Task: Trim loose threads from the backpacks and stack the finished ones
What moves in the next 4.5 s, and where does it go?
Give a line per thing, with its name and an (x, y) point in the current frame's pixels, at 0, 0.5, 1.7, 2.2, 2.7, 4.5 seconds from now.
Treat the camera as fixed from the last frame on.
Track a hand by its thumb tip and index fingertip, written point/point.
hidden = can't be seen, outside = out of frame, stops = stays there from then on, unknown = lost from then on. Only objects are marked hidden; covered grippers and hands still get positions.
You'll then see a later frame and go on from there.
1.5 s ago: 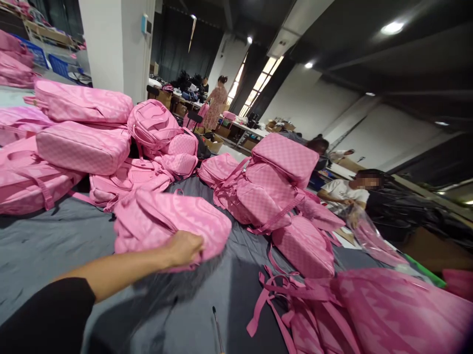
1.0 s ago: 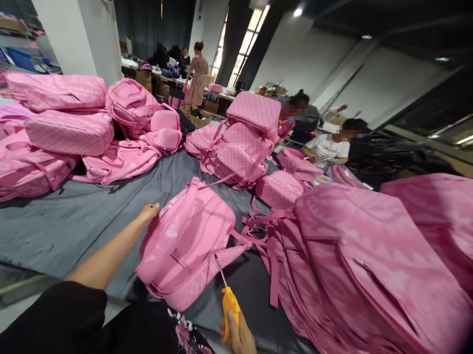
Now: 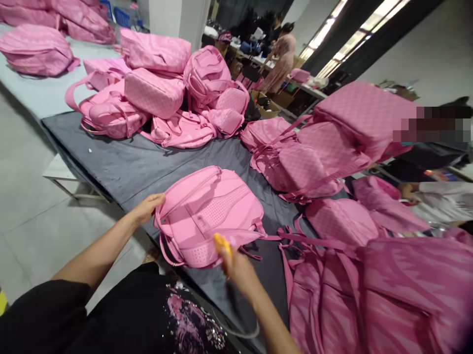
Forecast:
pink patterned backpack: (211, 216) (202, 215) (205, 217) (215, 223) (217, 221) (222, 212)
yellow air blow gun: (222, 246) (224, 207) (249, 295) (262, 296) (214, 290) hidden
left hand: (171, 198)/(170, 204) (175, 196)/(178, 200) (204, 237)/(205, 238) (213, 243)/(215, 239) (181, 209)/(183, 213) (195, 242)/(208, 226)
right hand: (224, 246)/(223, 248) (214, 214)/(219, 221) (255, 295)/(255, 301) (260, 300)/(261, 304) (213, 298)/(216, 304) unknown

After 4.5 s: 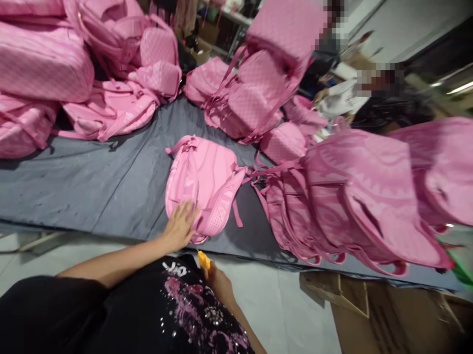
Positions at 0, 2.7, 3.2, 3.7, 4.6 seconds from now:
pink patterned backpack: (202, 187) (231, 205) (221, 200) (223, 201) (230, 203)
yellow air blow gun: hidden (234, 239) hidden hidden (224, 232)
left hand: (191, 225)/(195, 206) (227, 195)/(231, 198) (230, 198)/(228, 201) (231, 190)/(229, 194) (244, 189)/(235, 193)

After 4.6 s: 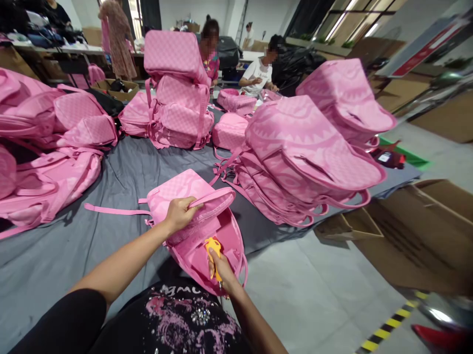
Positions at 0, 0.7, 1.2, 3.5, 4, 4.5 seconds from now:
pink patterned backpack: (196, 224) (189, 224) (195, 223) (291, 37) (345, 110) (381, 115)
yellow air blow gun: (213, 250) (240, 248) (249, 253) (421, 280) (390, 298) (457, 185)
left hand: (201, 204)/(197, 210) (199, 210)/(194, 216) (205, 218)/(199, 222) (300, 127)/(307, 109) (329, 124)/(316, 127) (333, 120)/(335, 134)
right hand: (207, 249)/(208, 262) (238, 266)/(248, 267) (246, 255)/(256, 261) (401, 273)/(388, 255) (381, 294)/(358, 280) (430, 178)/(420, 177)

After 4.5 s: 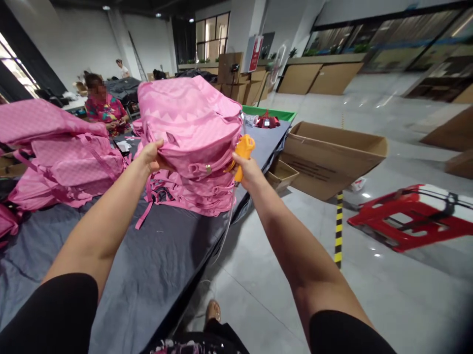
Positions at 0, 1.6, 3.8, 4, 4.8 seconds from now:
pink patterned backpack: (192, 123) (61, 210) stops
yellow air blow gun: (244, 149) (224, 284) (72, 289) (87, 293) (98, 347)
right hand: (230, 152)/(233, 151) (220, 291)/(220, 285) (67, 297)/(83, 286) (85, 300)/(90, 294) outside/(106, 347)

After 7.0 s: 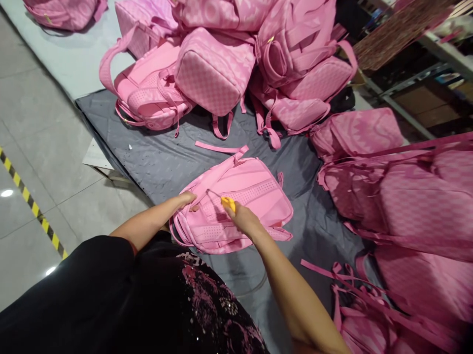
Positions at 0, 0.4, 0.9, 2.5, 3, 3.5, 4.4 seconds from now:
yellow air blow gun: (228, 204) (223, 205) (217, 207) (224, 206) (263, 183) (274, 226) (281, 280)
right hand: (225, 207)/(231, 210) (222, 205)/(229, 208) (214, 207)/(222, 210) (219, 207)/(227, 212) (253, 187)/(260, 192) (258, 232)/(268, 233) (285, 282)/(283, 276)

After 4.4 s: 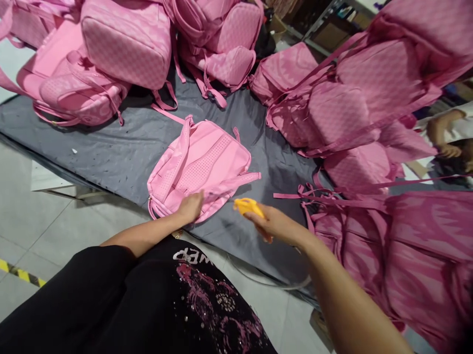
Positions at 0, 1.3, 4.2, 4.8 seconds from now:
yellow air blow gun: (249, 208) (249, 227) (231, 268) (212, 255)
pink patterned backpack: (200, 171) (201, 172) (216, 175) (218, 177)
left hand: (200, 201)/(202, 191) (198, 194)/(200, 186) (184, 180)/(188, 187) (198, 221)/(202, 203)
right hand: (250, 207)/(251, 206) (239, 235)/(245, 236) (226, 276)/(229, 266) (212, 262)/(210, 255)

